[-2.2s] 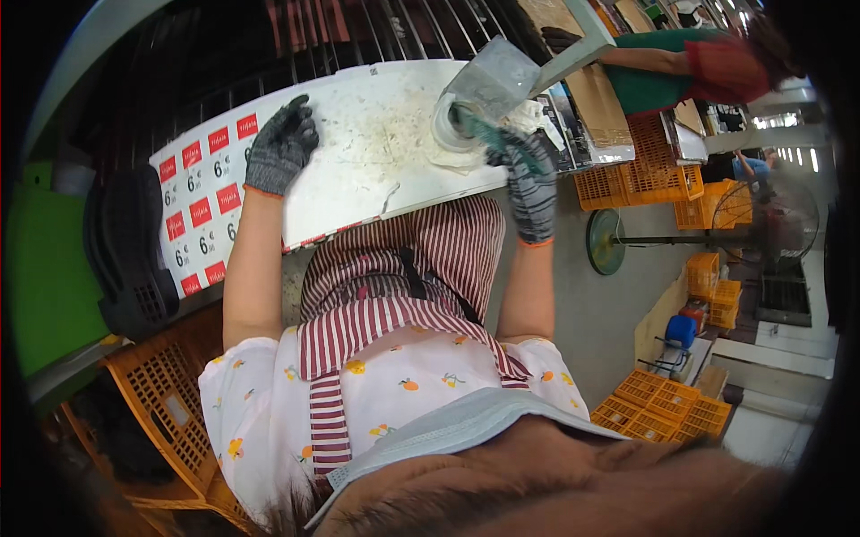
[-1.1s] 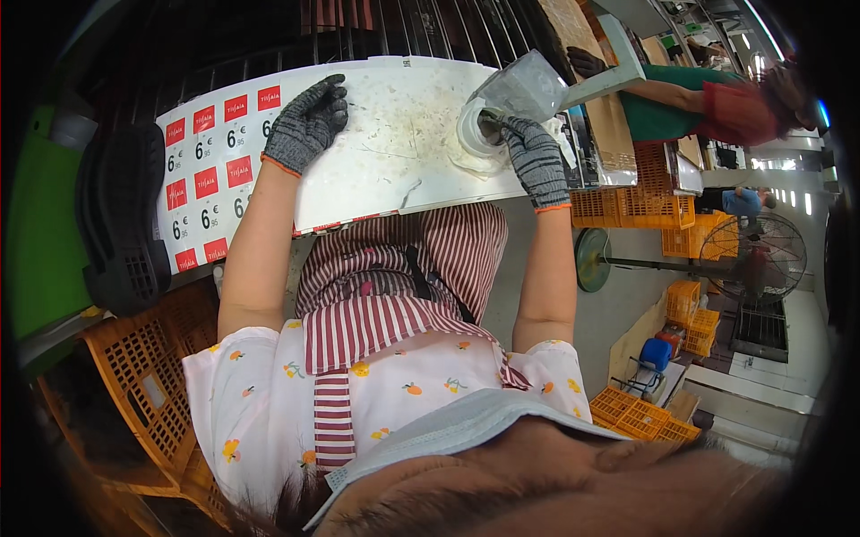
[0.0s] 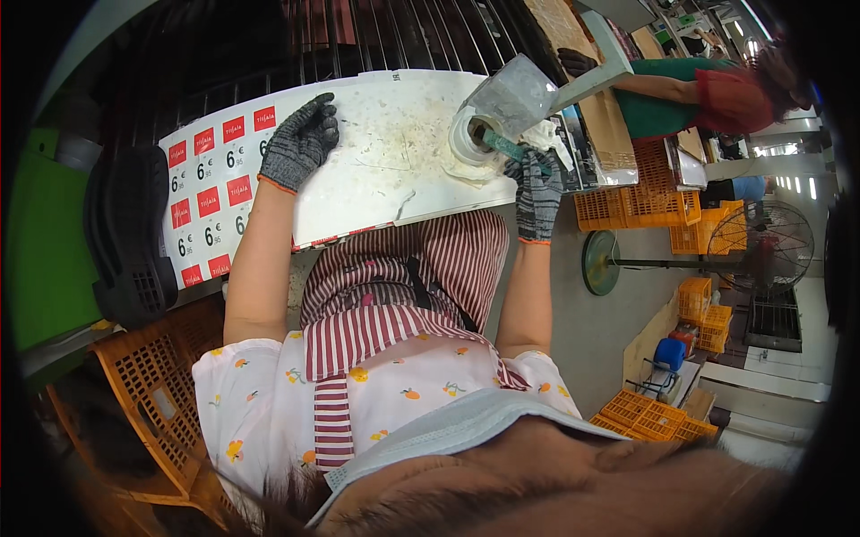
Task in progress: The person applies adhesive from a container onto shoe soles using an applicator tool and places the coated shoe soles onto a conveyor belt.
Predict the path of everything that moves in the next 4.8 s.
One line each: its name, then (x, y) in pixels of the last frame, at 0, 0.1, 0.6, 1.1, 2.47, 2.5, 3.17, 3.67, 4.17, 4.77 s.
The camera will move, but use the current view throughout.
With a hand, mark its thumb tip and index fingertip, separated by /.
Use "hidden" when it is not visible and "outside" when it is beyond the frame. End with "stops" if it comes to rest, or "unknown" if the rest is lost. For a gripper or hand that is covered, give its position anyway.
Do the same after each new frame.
green adhesive applicator brush: (504, 146) (501, 149) (499, 152) (496, 151) (494, 156) (494, 157) (494, 153) (491, 153) (478, 149) (478, 149)
right hand: (531, 156)/(524, 150) (527, 159)/(521, 153) (537, 165)/(528, 156) (532, 172)/(523, 163) (521, 191)/(515, 181) (523, 188)/(517, 178) (517, 172)/(511, 165) (522, 192)/(521, 179) (417, 257)/(412, 249) (407, 246)/(406, 243)

